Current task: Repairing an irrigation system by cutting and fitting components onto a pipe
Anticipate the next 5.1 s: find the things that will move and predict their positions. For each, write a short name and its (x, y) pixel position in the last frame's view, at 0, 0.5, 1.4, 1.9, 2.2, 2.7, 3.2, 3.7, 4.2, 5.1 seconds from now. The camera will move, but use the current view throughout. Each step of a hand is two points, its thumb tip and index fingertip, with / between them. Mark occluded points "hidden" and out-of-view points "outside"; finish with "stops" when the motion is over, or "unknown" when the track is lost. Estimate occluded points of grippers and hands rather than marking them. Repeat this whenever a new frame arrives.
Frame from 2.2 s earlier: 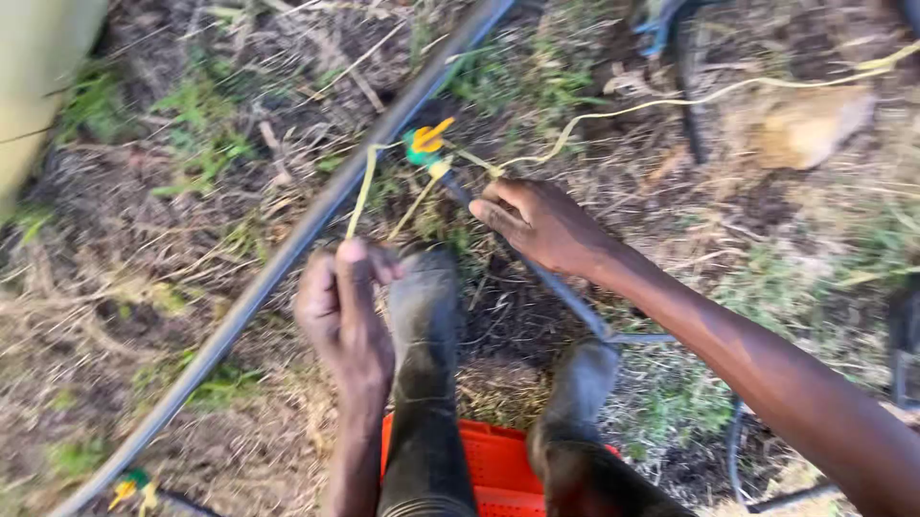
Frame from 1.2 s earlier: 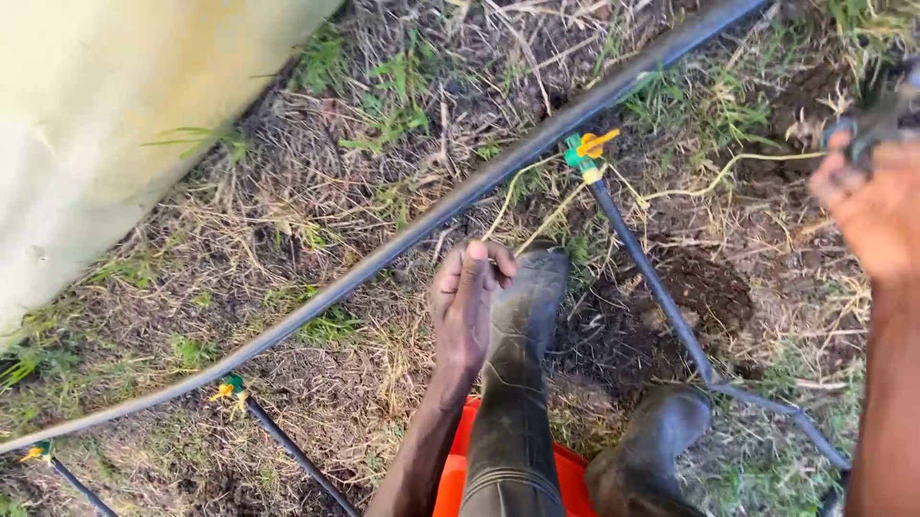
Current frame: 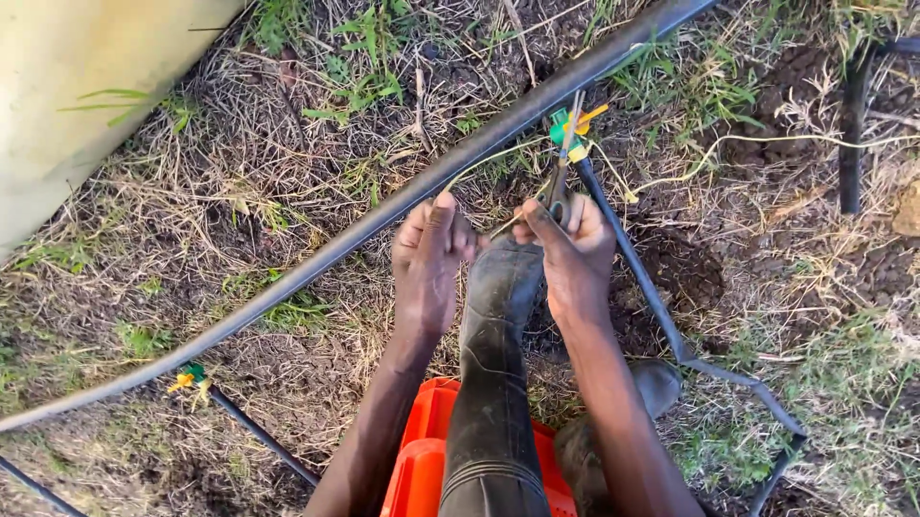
grey and blue scissors: (563, 167) (556, 157) (572, 200) (535, 255) (527, 245) (525, 240) (512, 234) (522, 229) (521, 228) (538, 234)
yellow string: (448, 191) (511, 213) (521, 183) (523, 169) (523, 171) (521, 177) (511, 188) (521, 197) (521, 201) (535, 203)
left hand: (439, 198)/(451, 236) (517, 221)/(507, 188) (515, 191)/(525, 200) (507, 169)/(520, 175) (511, 166)/(520, 172) (508, 175)/(510, 176) (501, 184)/(506, 191) (516, 203)/(513, 206) (517, 202)/(513, 210) (529, 208)/(525, 217)
right hand: (520, 200)/(543, 215) (515, 198)/(549, 220) (607, 253)/(571, 245) (522, 316)/(566, 311) (516, 306)/(553, 304) (511, 297)/(549, 295) (498, 290)/(530, 276) (505, 281)/(537, 258) (517, 278)/(574, 280) (522, 285)/(556, 272)

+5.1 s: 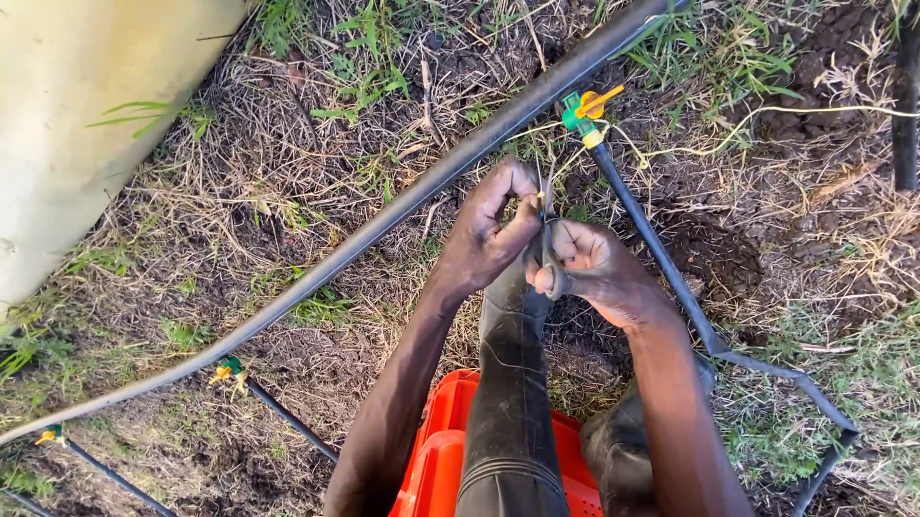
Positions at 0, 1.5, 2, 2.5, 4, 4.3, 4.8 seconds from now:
grey and blue scissors: (546, 227) (546, 226) (571, 221) (559, 238) (558, 243) (548, 254) (631, 176)
yellow string: (543, 194) (543, 195) (562, 194) (538, 189) (535, 184) (533, 187) (541, 185)
left hand: (537, 200)/(533, 209) (536, 203)/(532, 207) (560, 202)/(553, 213) (527, 194)/(527, 203) (532, 190)/(532, 198) stops
right hand: (531, 280)/(568, 266) (522, 280)/(571, 288) (606, 260)/(529, 252) (547, 284)/(550, 279) (586, 288)/(552, 288) (561, 304)/(541, 305) (575, 195)/(596, 198)

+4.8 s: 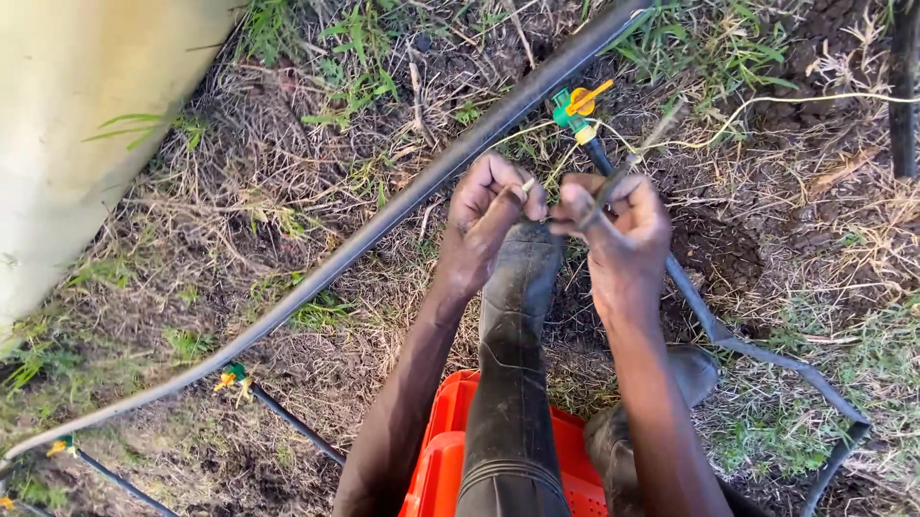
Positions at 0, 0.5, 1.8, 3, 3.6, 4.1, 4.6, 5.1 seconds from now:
grey and blue scissors: (621, 172) (608, 158) (560, 234) (583, 197) (745, 102) (761, 91) (768, 37) (788, 44)
yellow string: (529, 185) (527, 189) (554, 145) (579, 170) (565, 193) (545, 154) (550, 155) (563, 153)
left hand: (523, 193)/(523, 198) (507, 198)/(515, 206) (549, 159)/(555, 151) (566, 178)/(582, 167) (562, 231)/(580, 211) (540, 169)/(546, 156) (547, 174)/(550, 162) (559, 172)/(562, 160)
right hand: (565, 194)/(587, 196) (559, 172)/(599, 189) (531, 286)/(532, 280) (578, 237)/(602, 258) (762, 156)/(714, 151) (697, 112)/(744, 139) (756, 103)/(783, 91) (654, 194)/(662, 203)

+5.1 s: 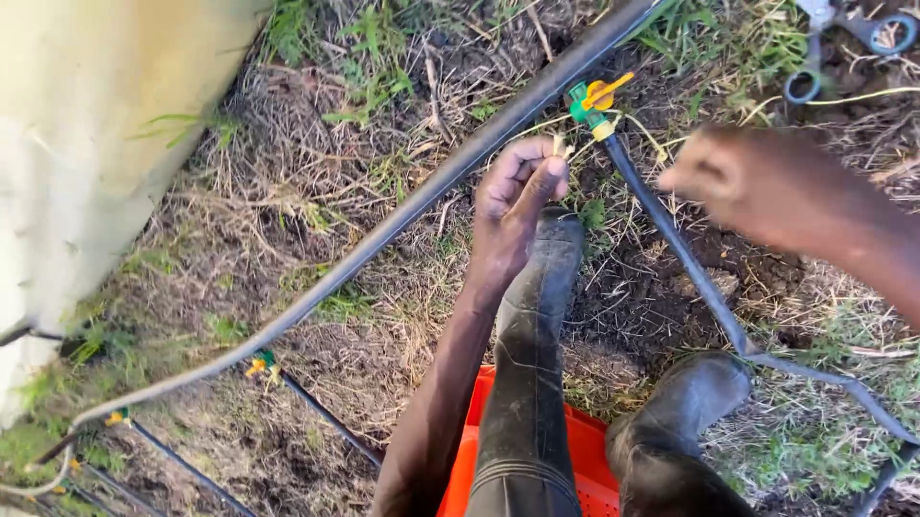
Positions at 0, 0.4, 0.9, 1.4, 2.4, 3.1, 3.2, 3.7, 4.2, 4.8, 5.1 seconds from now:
yellow string: (562, 148) (555, 149) (601, 105) (617, 91) (608, 117) (607, 111) (608, 110) (614, 107) stops
left hand: (558, 168)/(562, 155) (554, 169)/(556, 156) (373, 124)/(337, 102) (541, 167)/(503, 129) (604, 135)/(601, 128) (604, 128)/(598, 127) (605, 128)/(599, 125) (601, 128)/(606, 114) (599, 125)/(600, 114) stops
right hand: (670, 187)/(681, 196) (589, 180)/(584, 146) (603, 134)/(590, 130) (622, 108)/(606, 104) (614, 117)/(610, 102) (607, 112)/(626, 94) (610, 112)/(627, 95) (618, 107)/(655, 95) (617, 109)/(662, 92) (622, 108)/(658, 93) (632, 86)/(670, 60)

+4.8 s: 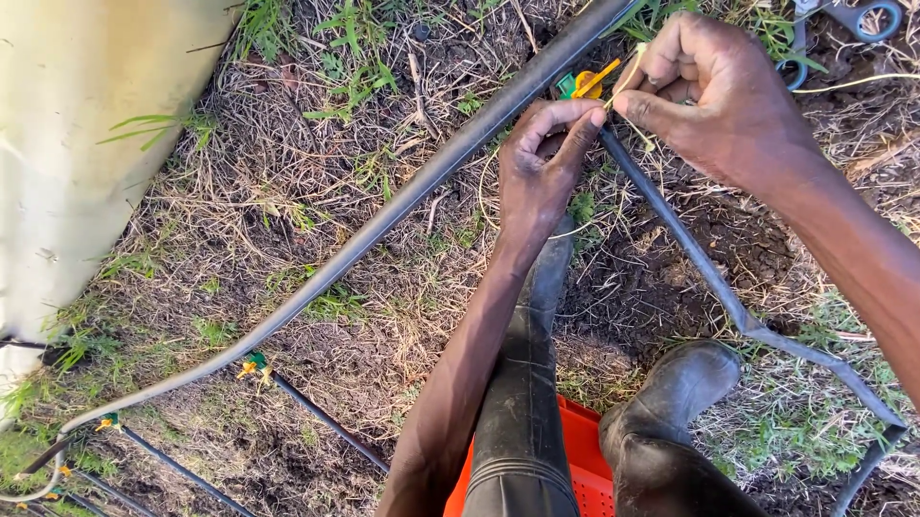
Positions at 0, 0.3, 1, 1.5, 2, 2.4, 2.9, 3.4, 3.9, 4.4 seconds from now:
right hand: (622, 103)/(659, 87) (633, 79)/(672, 53) (631, 69)/(705, 63) (627, 82)/(685, 69) (635, 80)/(693, 72) (630, 75)/(684, 73) (621, 110)/(659, 91) (618, 102)/(653, 90) (615, 104)/(669, 79) (620, 109)/(664, 82)

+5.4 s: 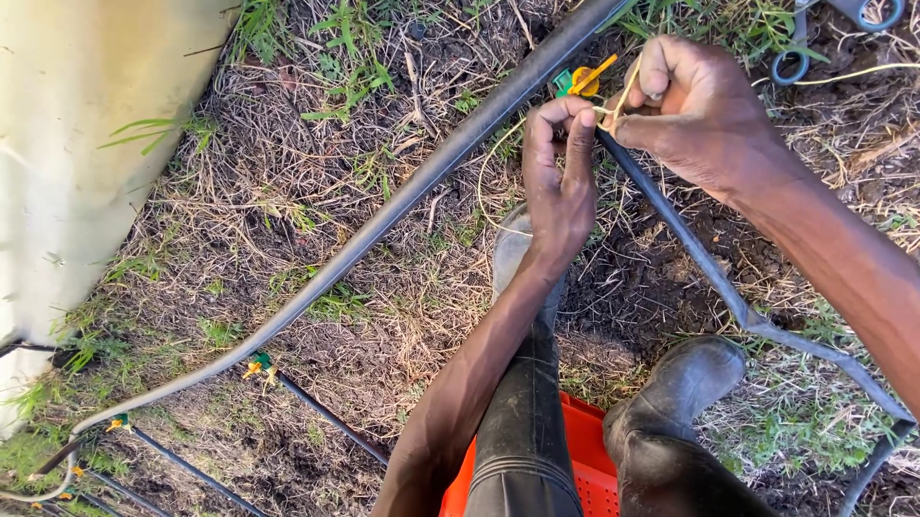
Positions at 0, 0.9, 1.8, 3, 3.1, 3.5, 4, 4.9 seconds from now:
yellow string: (607, 111) (604, 118) (601, 106) (604, 106) (604, 99) (598, 105) (598, 99) (578, 95)
left hand: (584, 117)/(587, 111) (585, 113)/(587, 106) (578, 117)/(579, 105) (583, 114)/(585, 105) (583, 114)/(584, 105) (581, 115)/(583, 105) (584, 116)/(585, 104) (582, 107)/(566, 86)
right hand: (621, 138)/(654, 98) (615, 145)/(661, 126) (584, 137)/(615, 129) (631, 136)/(647, 76) (591, 140)/(611, 110) (705, 33)/outside (602, 158)/(617, 135) (603, 192)/(587, 193)

